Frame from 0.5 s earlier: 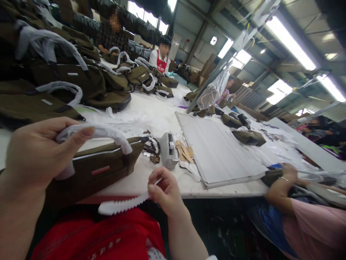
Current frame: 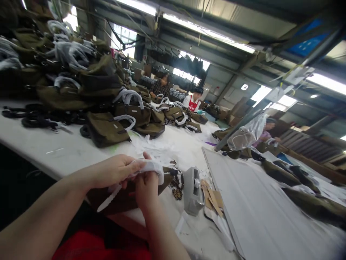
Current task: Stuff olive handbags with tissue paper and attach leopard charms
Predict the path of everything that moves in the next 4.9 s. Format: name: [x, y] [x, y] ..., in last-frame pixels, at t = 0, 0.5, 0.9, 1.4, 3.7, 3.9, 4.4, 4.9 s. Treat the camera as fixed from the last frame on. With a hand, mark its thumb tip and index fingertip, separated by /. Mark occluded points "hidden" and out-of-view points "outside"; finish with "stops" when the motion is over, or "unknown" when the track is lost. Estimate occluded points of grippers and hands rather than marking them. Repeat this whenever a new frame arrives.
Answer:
olive handbag with wrapped handles: [125, 196] [115, 197] [128, 196] [130, 199] [117, 212] [113, 204] [126, 204] [135, 197]
white ribbed plastic tie: [111, 198] [123, 195] [144, 152] [145, 155] [139, 161] [116, 144] [151, 146] hidden
left hand: [146, 163]/[137, 178] [146, 157]/[138, 170] [144, 154]/[144, 152] [146, 157]/[142, 169] [136, 167]/[145, 160] [124, 155]/[136, 151] [131, 150]/[134, 145] [135, 185]/[137, 171]
right hand: [140, 172]/[143, 157] [116, 207]/[121, 188] [150, 162]/[147, 162] [145, 159]/[148, 163] [144, 185]/[146, 174] [144, 186]/[160, 162] [155, 169]/[159, 175] [154, 201]/[157, 190]

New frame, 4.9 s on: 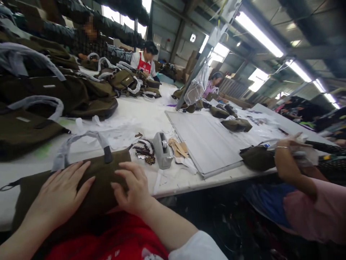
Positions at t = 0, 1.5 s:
olive handbag with wrapped handles: [95, 189] [41, 197]
leopard print charm: [149, 159] [107, 175]
left hand: [89, 178]/[87, 164] [89, 185]/[95, 179]
right hand: [115, 182]/[116, 171] [112, 169]/[108, 167]

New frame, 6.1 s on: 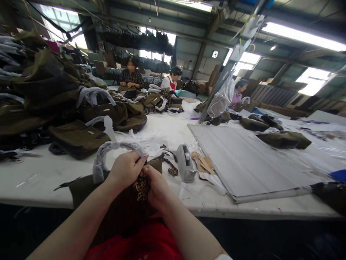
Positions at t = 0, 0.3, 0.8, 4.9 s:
olive handbag with wrapped handles: [120, 209] [104, 201] [110, 203] [120, 176]
white ribbed plastic tie: [110, 130] [108, 136] [101, 133] [123, 132]
leopard print charm: [142, 186] [144, 187] [147, 182] [150, 168]
left hand: [146, 156]/[141, 165] [147, 163]/[146, 166] [145, 160]/[146, 160] [143, 215]/[145, 202]
right hand: [143, 170]/[143, 174] [147, 168]/[143, 171] [153, 166]/[151, 171] [189, 179]/[187, 176]

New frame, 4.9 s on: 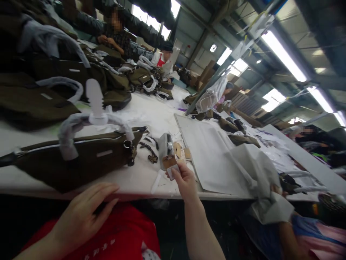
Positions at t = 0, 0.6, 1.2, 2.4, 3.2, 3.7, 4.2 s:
olive handbag with wrapped handles: [86, 160] [86, 160] [86, 160] [86, 160] [79, 170] [79, 168] [83, 166]
white ribbed plastic tie: [96, 101] [96, 101] [96, 101] [96, 101] [105, 149] [99, 150] [108, 150]
brown paper hang tag: [171, 165] [132, 185] [98, 191] [50, 183] hidden hidden hidden
left hand: [114, 205]/[119, 191] [95, 194]/[98, 200] [58, 181]/[57, 191] [22, 178]/[36, 174] [29, 176]/[47, 177] [26, 177]/[37, 186] [27, 176]/[41, 184]
right hand: [172, 169]/[169, 166] [135, 187]/[134, 184] [107, 193]/[108, 187] [72, 160]/[71, 164] [59, 171]/[60, 173] [54, 172]/[59, 169] [64, 174]/[69, 170]

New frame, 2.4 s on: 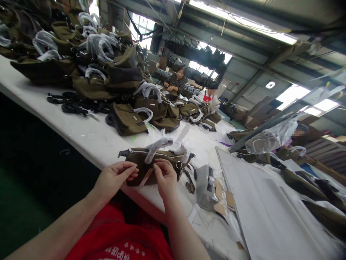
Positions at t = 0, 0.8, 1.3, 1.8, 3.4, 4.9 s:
olive handbag with wrapped handles: [151, 165] [147, 173] [148, 171] [150, 171] [148, 172] [142, 183]
white ribbed plastic tie: [182, 136] [182, 166] [179, 165] [184, 167] [181, 173] [180, 121]
brown paper hang tag: [147, 176] hidden hidden hidden hidden [135, 179]
left hand: [137, 167]/[136, 166] [140, 167]/[142, 171] [138, 167]/[139, 175] [138, 167]/[140, 174] [141, 169]/[142, 170] [130, 156]/[129, 155]
right hand: [155, 165]/[153, 167] [145, 169]/[144, 170] [144, 168]/[144, 167] [144, 172]/[145, 170] [143, 171]/[140, 173] [186, 179]/[185, 172]

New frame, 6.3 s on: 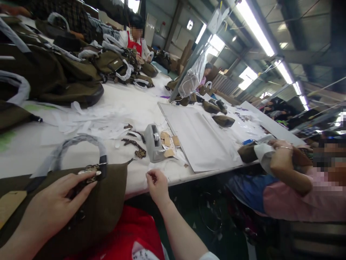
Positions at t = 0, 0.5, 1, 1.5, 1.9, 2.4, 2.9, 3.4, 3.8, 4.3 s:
olive handbag with wrapped handles: [77, 209] [78, 211] [82, 204] [82, 204] [82, 204] [82, 204] [82, 204] [78, 220] [73, 225] [76, 228]
leopard print charm: [87, 179] [91, 176] hidden hidden hidden [94, 175] [94, 175] [97, 182] [103, 191] [88, 213]
right hand: [148, 176]/[147, 177] [138, 160]/[137, 159] [142, 157]/[141, 158] [141, 157]/[141, 158] [140, 159]/[140, 160] [144, 167]/[144, 156] [106, 169]/[95, 173] [109, 172]/[108, 183] [102, 192]/[101, 205] [98, 202]/[94, 217]

